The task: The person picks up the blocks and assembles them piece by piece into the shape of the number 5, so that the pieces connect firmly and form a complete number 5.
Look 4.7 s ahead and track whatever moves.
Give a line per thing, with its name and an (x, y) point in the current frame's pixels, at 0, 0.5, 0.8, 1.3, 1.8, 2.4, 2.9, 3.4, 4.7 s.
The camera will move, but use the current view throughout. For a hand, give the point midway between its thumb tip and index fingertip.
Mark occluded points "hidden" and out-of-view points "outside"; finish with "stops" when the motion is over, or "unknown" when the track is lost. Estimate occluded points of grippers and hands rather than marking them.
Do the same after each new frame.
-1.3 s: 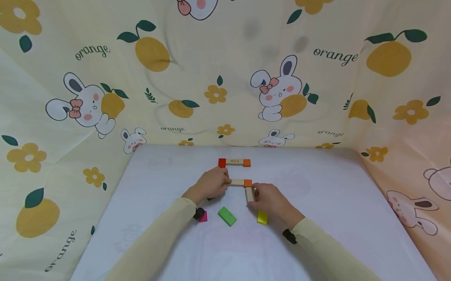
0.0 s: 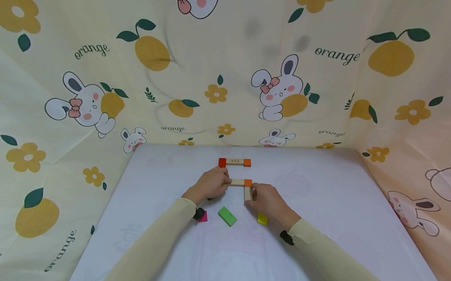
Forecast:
yellow block: (263, 218) (263, 218) (263, 218) (263, 218) (263, 218) (263, 218) (263, 218) (264, 212) (251, 209)
left hand: (234, 184) (234, 184) (234, 184) (234, 184) (234, 184) (234, 178) (243, 174) (268, 211) (255, 212)
right hand: (251, 199) (256, 186) (253, 189) stops

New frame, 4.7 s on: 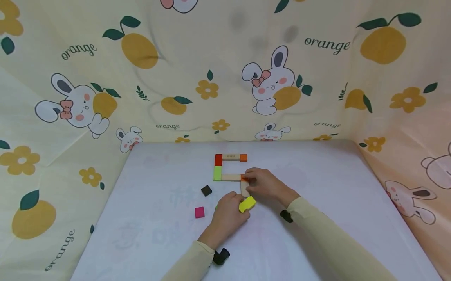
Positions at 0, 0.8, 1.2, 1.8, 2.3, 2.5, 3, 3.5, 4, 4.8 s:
left hand: (251, 207) (245, 208) (244, 207) (244, 208) (244, 207) (244, 207) (238, 197) (230, 213) (231, 214) (230, 210)
right hand: (248, 183) (248, 183) (249, 183) (248, 184) (248, 184) (247, 184) (253, 190) (252, 209) stops

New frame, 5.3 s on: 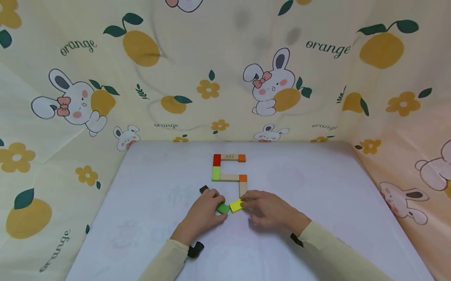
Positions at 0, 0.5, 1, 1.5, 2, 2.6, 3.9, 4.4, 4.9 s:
magenta cube: (198, 212) (198, 212) (198, 212) (199, 211) (202, 204) (208, 195) stops
left hand: (230, 209) (231, 208) (208, 206) (206, 213) (209, 204) (215, 196) (211, 187) stops
right hand: (250, 210) (251, 210) (251, 211) (251, 211) (251, 211) (252, 211) (251, 211) (250, 210) (237, 216)

